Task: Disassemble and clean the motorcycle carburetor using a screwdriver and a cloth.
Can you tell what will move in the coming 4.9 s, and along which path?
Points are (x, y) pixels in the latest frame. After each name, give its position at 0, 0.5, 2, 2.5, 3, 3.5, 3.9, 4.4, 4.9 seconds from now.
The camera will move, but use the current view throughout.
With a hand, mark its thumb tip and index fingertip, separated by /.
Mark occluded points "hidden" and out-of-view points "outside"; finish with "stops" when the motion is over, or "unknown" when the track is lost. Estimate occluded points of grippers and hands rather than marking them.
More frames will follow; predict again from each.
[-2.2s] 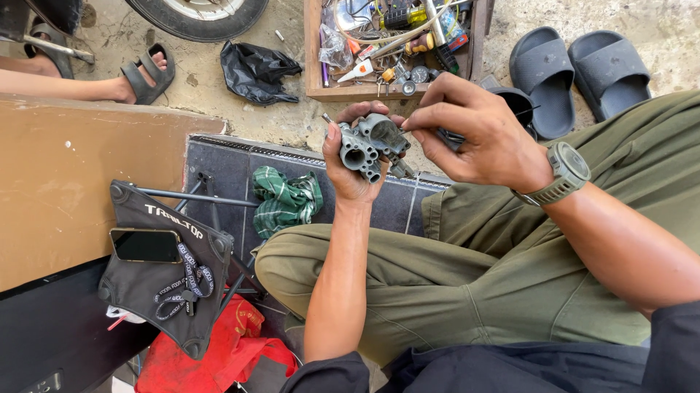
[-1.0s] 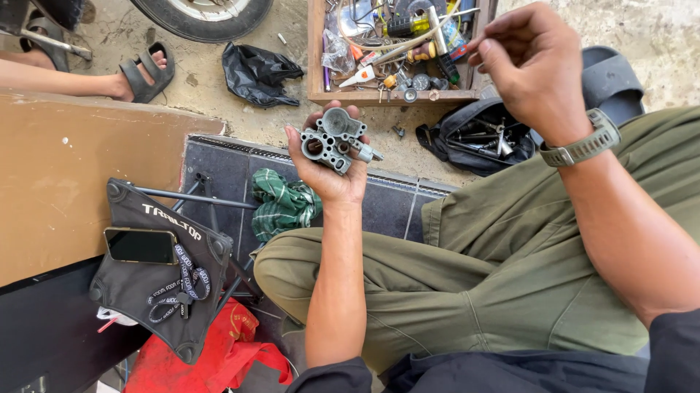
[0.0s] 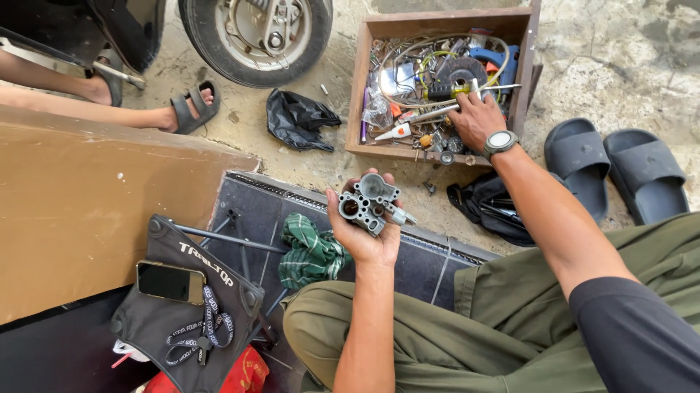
grey metal carburetor body: (370, 203) (374, 201) (394, 191) (452, 237) (458, 238) (413, 198) (396, 196) stops
screwdriver with yellow and brown handle: hidden hidden (478, 186) (490, 189) (492, 181) (526, 162) (492, 188) (480, 189) (482, 187)
left hand: (328, 191)/(358, 182) (333, 190)/(361, 182) (352, 171)/(393, 151) (444, 199)/(479, 210) (457, 208)/(483, 215) (378, 172)/(418, 165) (356, 180)/(389, 163) stops
right hand: (455, 118)/(458, 115) (452, 120)/(453, 118) (470, 179)/(466, 171) (468, 181)/(462, 174) (475, 184)/(473, 179) (507, 149)/(505, 147) (472, 177)/(475, 154) (467, 191)/(475, 172) (471, 192)/(480, 171)

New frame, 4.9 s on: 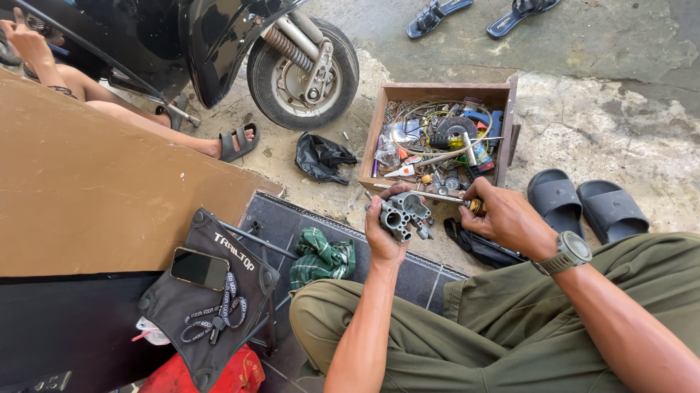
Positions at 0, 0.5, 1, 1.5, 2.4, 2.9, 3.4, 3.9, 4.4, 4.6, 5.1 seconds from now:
grey metal carburetor body: (404, 215) (419, 220) (426, 224) (419, 223) (404, 218) (407, 217) (409, 217) (410, 220) (412, 223) (412, 227) (420, 229)
screwdriver with yellow and brown handle: (468, 203) (463, 209) (467, 210) (470, 208) (493, 226) (484, 228) (474, 237) (468, 234) (465, 229) (461, 233) (469, 221)
left hand: (372, 199)/(398, 188) (397, 200)/(422, 193) (411, 203)/(436, 195) (399, 207)/(424, 199) (377, 203)/(405, 187) (381, 205)/(404, 187) (383, 207)/(403, 189) (385, 204)/(408, 192) (391, 198)/(412, 196) (396, 202)/(416, 203) (406, 203)/(428, 207)
right hand: (463, 213)/(470, 198) (455, 217)/(463, 202) (458, 220)/(464, 202) (459, 215)/(463, 199) (483, 238)/(504, 225) (475, 237)/(492, 225) (470, 245)/(483, 233) (461, 244)/(485, 244) (464, 233)/(490, 242) (465, 235)/(490, 245) (459, 241)/(463, 236)

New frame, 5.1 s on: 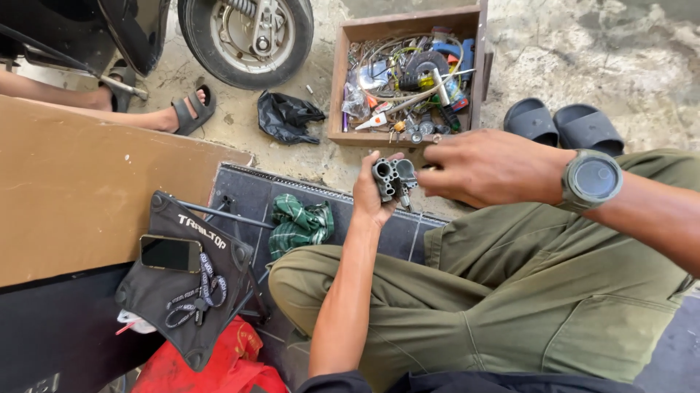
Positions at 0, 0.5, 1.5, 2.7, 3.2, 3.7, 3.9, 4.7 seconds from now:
grey metal carburetor body: (394, 178) (387, 168) (396, 172) (398, 174) (399, 170) (408, 169) stops
screwdriver with yellow and brown handle: (440, 163) (447, 150) (438, 153) (434, 154) (437, 141) (425, 136) (420, 127) (430, 145)
left hand: (376, 152)/(401, 153) (360, 151)/(376, 142) (371, 150)/(394, 145) (373, 151)/(397, 145) (372, 150)/(400, 141) (381, 149)/(407, 140) (379, 148)/(406, 139) (384, 156)/(409, 144)
right hand: (429, 187)/(434, 180) (438, 146)/(454, 139) (431, 157)/(433, 135) (430, 166)/(428, 140) (424, 152)/(427, 109) (413, 158)/(410, 124) (416, 153)/(418, 132) (412, 172)/(410, 152)

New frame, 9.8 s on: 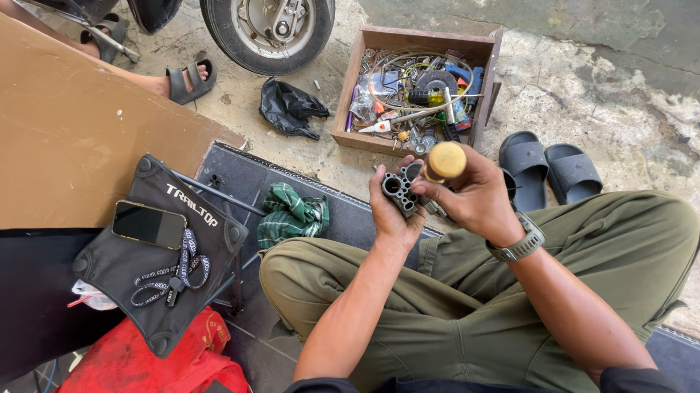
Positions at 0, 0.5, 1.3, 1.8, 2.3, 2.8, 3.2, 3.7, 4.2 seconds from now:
grey metal carburetor body: (405, 188) (407, 188) (407, 188) (406, 187) (404, 188) (399, 184) (420, 189) (405, 183) (383, 187)
screwdriver with yellow and brown handle: (439, 169) (440, 166) (464, 153) (461, 159) (444, 162) (487, 131) (434, 147) (442, 144) (444, 137)
left hand: (381, 167)/(406, 158) (381, 165)/(409, 157) (379, 166)/(407, 157) (377, 168)/(403, 157) (374, 169)/(399, 158) (368, 168)/(392, 154) (436, 189)/(425, 155) (407, 177)/(404, 149) (357, 174)/(375, 154)
right hand: (417, 189)/(424, 164) (423, 173)/(422, 172) (436, 167)/(434, 162) (429, 171)/(436, 165) (425, 172)/(419, 171) (477, 142)/(451, 152) (429, 163)/(422, 168) (438, 157)/(434, 164) (441, 153)/(435, 160)

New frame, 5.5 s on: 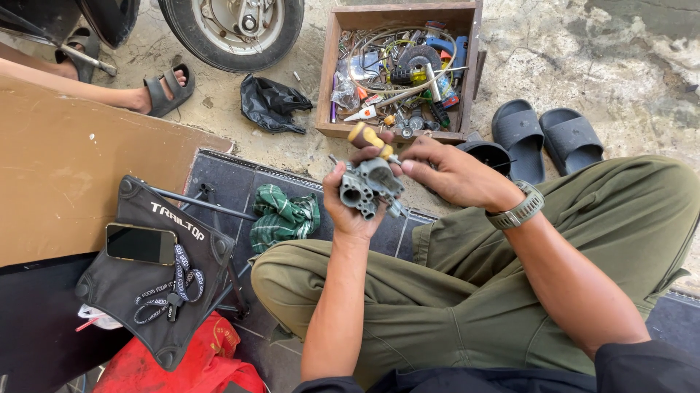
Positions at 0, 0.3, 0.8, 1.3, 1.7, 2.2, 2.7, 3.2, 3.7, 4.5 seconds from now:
grey metal carburetor body: (367, 186) (341, 174) (339, 173) (337, 173) (337, 173) stops
screwdriver with yellow and brown handle: (383, 150) (352, 140) (346, 141) (344, 141) (343, 140) (352, 140) stops
small carburetor jet: hidden hidden (418, 134) (411, 135) (413, 136) (412, 132) (416, 130) (420, 127) (421, 125) (430, 121)
left hand: (339, 162)/(375, 145) (310, 157)/(338, 137) (304, 158)/(331, 138) (301, 160)/(327, 139) (302, 160)/(328, 139) (310, 157)/(338, 137) stops
right hand: (405, 164)/(398, 171) (443, 147)/(426, 118) (425, 135)/(424, 127) (411, 142)/(414, 135) (415, 138)/(411, 129) (416, 130)/(408, 132) (434, 115)/(420, 127) (414, 129)/(411, 123) (418, 125)/(418, 117) (434, 124)/(424, 113)

